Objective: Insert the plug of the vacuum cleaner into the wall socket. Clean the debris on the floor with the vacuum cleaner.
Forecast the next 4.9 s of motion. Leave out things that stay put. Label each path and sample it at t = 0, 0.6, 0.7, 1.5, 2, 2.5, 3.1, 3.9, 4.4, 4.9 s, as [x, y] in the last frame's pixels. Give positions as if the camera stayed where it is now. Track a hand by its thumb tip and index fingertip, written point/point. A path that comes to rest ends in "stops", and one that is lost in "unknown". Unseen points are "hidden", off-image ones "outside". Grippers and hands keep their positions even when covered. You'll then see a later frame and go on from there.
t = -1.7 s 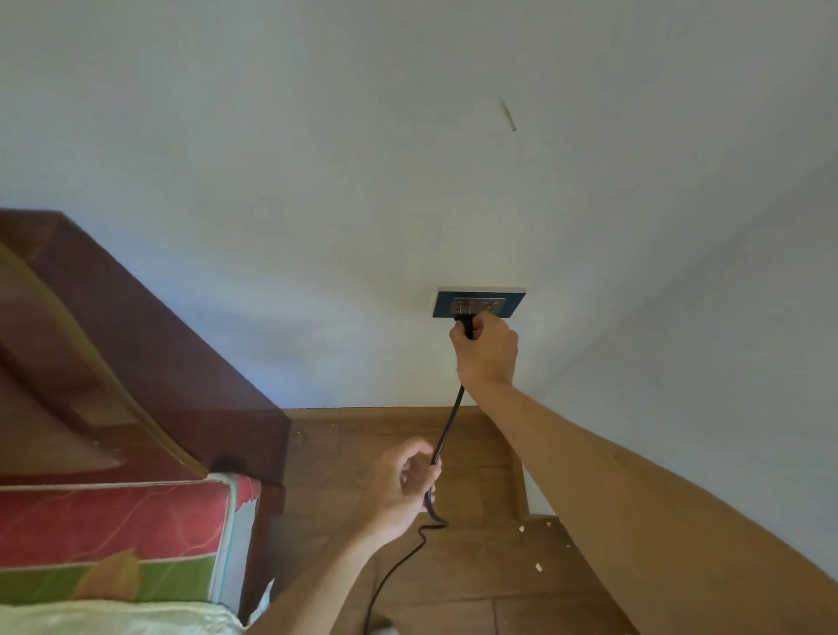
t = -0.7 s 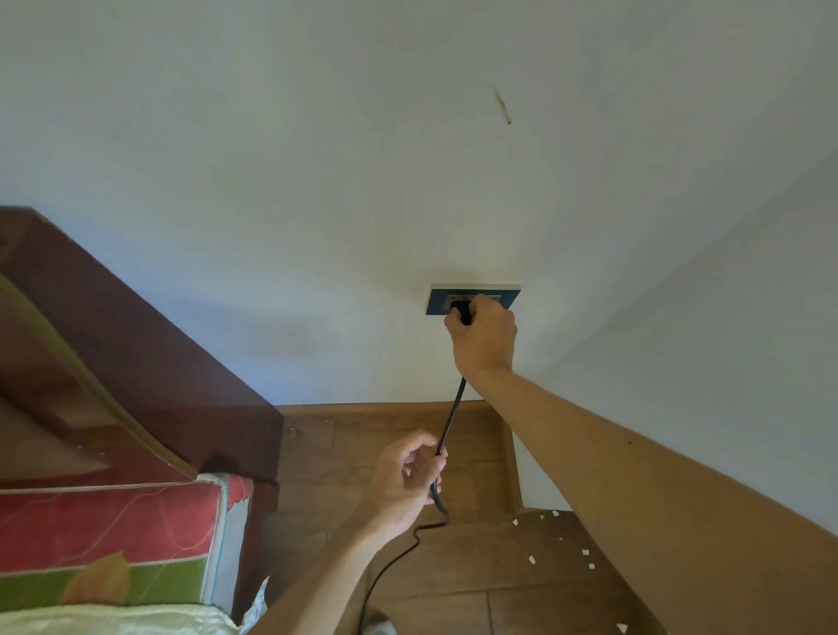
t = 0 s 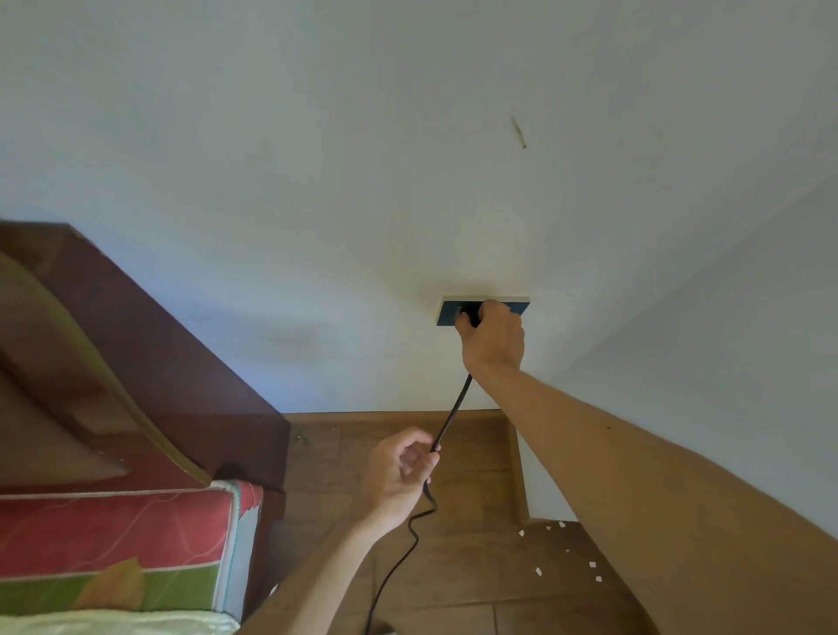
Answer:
left hand: [435, 455]/[440, 452] [335, 321]/[270, 272] [297, 281]/[214, 216] unknown
right hand: [466, 310]/[474, 325] [441, 252]/[472, 189] [442, 204]/[472, 118] unknown

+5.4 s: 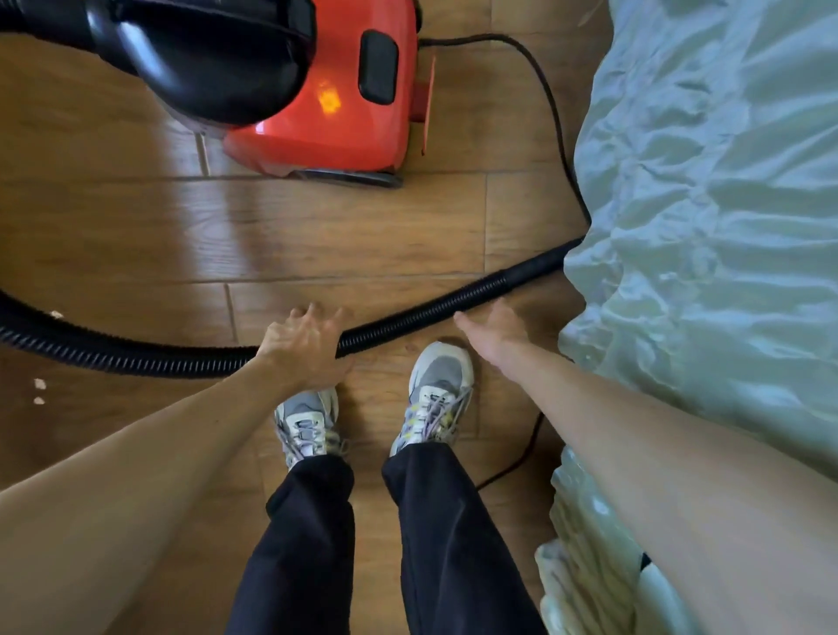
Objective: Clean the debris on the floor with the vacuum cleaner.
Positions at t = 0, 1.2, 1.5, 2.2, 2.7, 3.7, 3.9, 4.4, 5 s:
black ribbed vacuum hose with nozzle: [452, 304] [331, 298] [148, 301] outside outside outside outside outside outside
left hand: [356, 355]/[346, 310] [222, 460]/[249, 388] [179, 485]/[167, 406] outside outside outside outside outside outside
right hand: [457, 310]/[493, 302] [324, 280]/[384, 277] [115, 285]/[217, 209] outside outside outside outside outside [152, 354]/[228, 282]

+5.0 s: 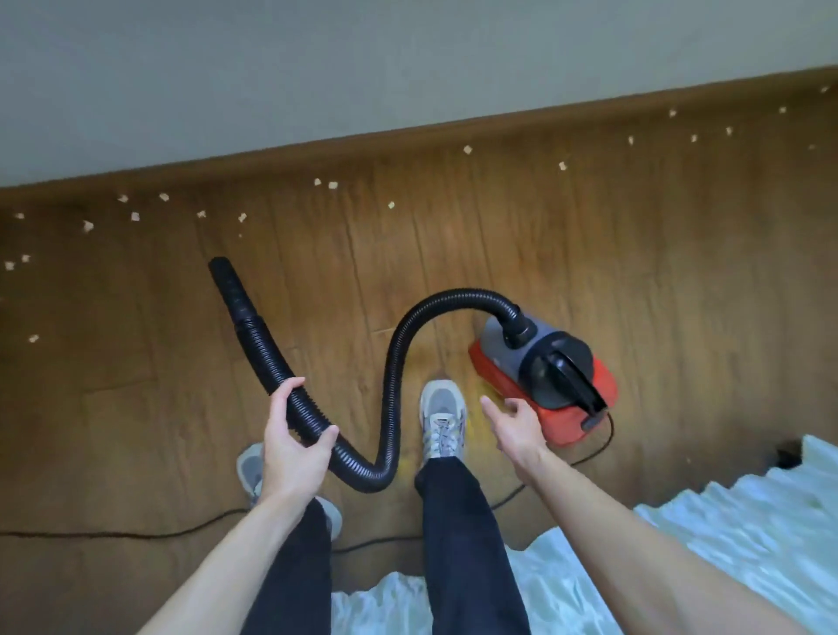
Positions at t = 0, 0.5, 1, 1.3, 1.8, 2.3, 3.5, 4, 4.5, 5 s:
black ribbed vacuum hose with nozzle: [275, 373] [415, 368] [467, 367] [469, 359] [392, 358] [203, 389] outside outside outside outside
red and black canister vacuum cleaner: [550, 377] [550, 377] [546, 369] [545, 362] [546, 335] [546, 335] [546, 335] hidden hidden hidden
left hand: [338, 428]/[314, 379] [453, 416]/[441, 373] [501, 419]/[493, 374] [499, 413]/[493, 369] [436, 418]/[424, 364] [272, 437]/[217, 387] [24, 440]/outside [18, 422]/outside [11, 407]/outside outside
right hand: [480, 394]/[502, 404] [587, 398]/[589, 410] [573, 388]/[587, 400] [563, 385]/[581, 400] [436, 343]/[431, 315] [199, 372]/[183, 345] outside outside outside outside

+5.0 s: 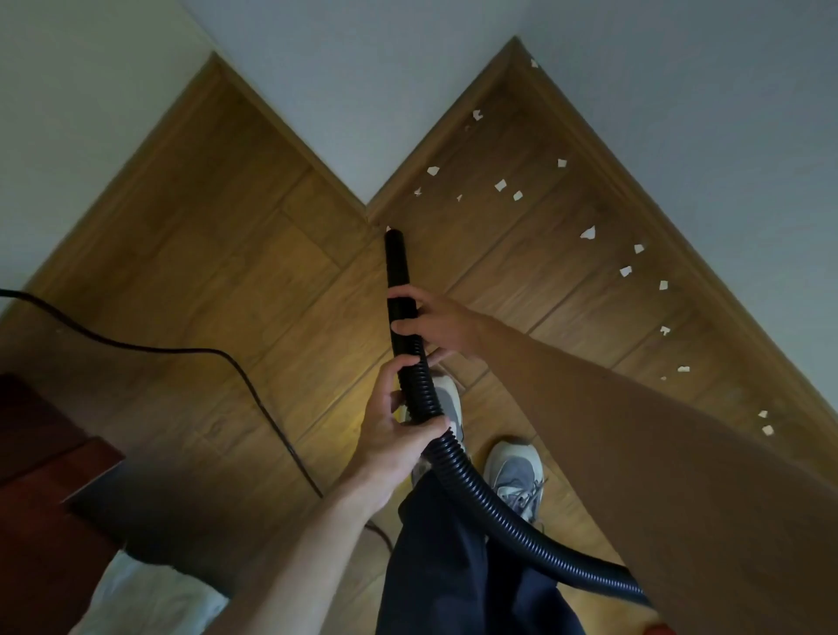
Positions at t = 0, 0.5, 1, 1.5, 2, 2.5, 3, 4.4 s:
black ribbed vacuum hose with nozzle: [411, 359] [427, 324] [453, 298] [469, 289] [471, 242] [488, 237] [474, 275] [553, 298]
left hand: [452, 425]/[428, 364] [470, 387]/[448, 326] [484, 363]/[470, 303] [500, 352]/[489, 289] [502, 307]/[492, 243] [519, 303]/[509, 239] [496, 341]/[493, 276] [568, 368]/[578, 305]
right hand: [393, 325]/[384, 296] [412, 292]/[404, 262] [437, 263]/[432, 232] [459, 257]/[456, 224] [461, 211]/[457, 177] [479, 204]/[474, 170] [464, 242]/[461, 209] [550, 265]/[553, 233]

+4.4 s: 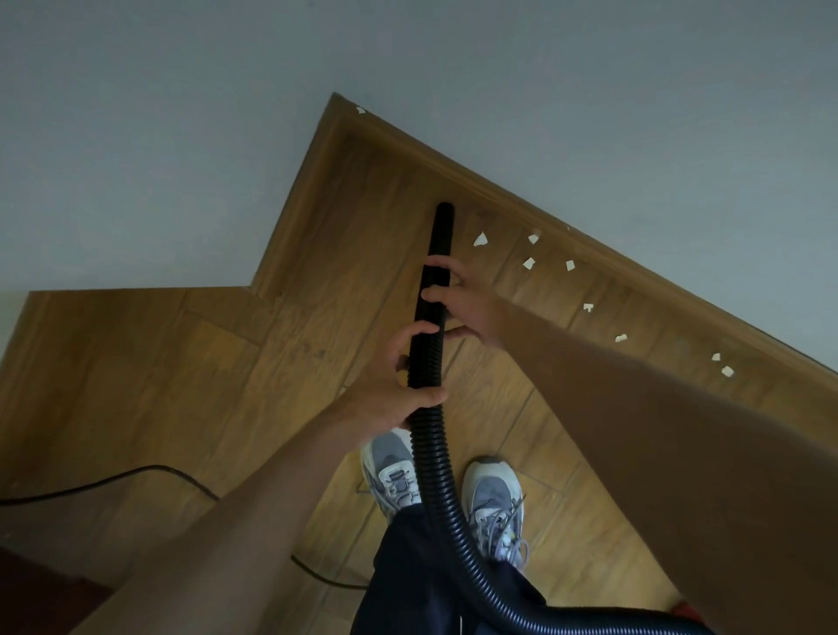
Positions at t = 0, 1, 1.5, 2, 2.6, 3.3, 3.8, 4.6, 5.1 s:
black ribbed vacuum hose with nozzle: [428, 327] [494, 388] [517, 384] [514, 358] [551, 392] [570, 448] [593, 479] [549, 434] [562, 436]
left hand: [451, 396]/[445, 330] [518, 462]/[517, 396] [537, 454]/[541, 391] [533, 426]/[538, 364] [565, 463]/[576, 401] [580, 523]/[597, 463] [604, 555]/[623, 500] [567, 510]/[578, 452] [577, 513]/[591, 451]
right hand: [422, 295]/[421, 261] [490, 352]/[488, 318] [516, 347]/[517, 312] [512, 322]/[514, 288] [554, 358]/[557, 325] [576, 413]/[581, 381] [598, 443]/[605, 409] [552, 396]/[554, 362] [564, 398]/[570, 366]

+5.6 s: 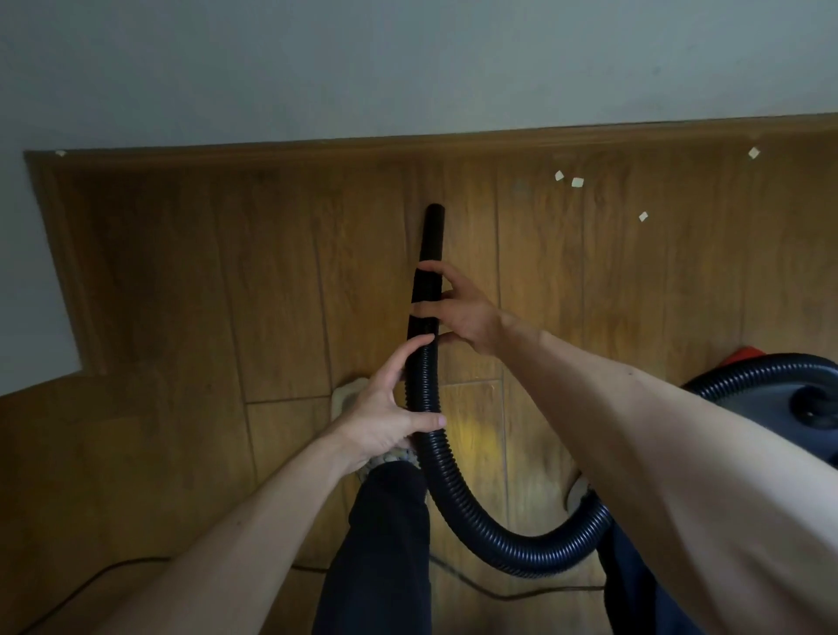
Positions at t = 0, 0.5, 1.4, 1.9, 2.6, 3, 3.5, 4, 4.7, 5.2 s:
black ribbed vacuum hose with nozzle: [423, 338] [505, 336] [558, 300] [581, 307] [646, 317] [677, 304] [712, 281] [754, 258] [814, 239] [821, 203]
left hand: [453, 423]/[442, 333] [530, 414]/[528, 331] [581, 382]/[590, 297] [599, 384]/[608, 306] [659, 387]/[680, 317] [686, 370]/[707, 305] [723, 342]/[745, 280] [770, 319]/[792, 259] [824, 294]/outside [830, 253]/outside
right hand: [410, 311]/[415, 269] [497, 305]/[497, 267] [541, 276]/[548, 230] [565, 275]/[571, 232] [634, 287]/[639, 250] [668, 274]/[674, 237] [703, 253]/[711, 214] [745, 228]/[748, 191] [807, 208]/[806, 178] [817, 179]/[819, 152]

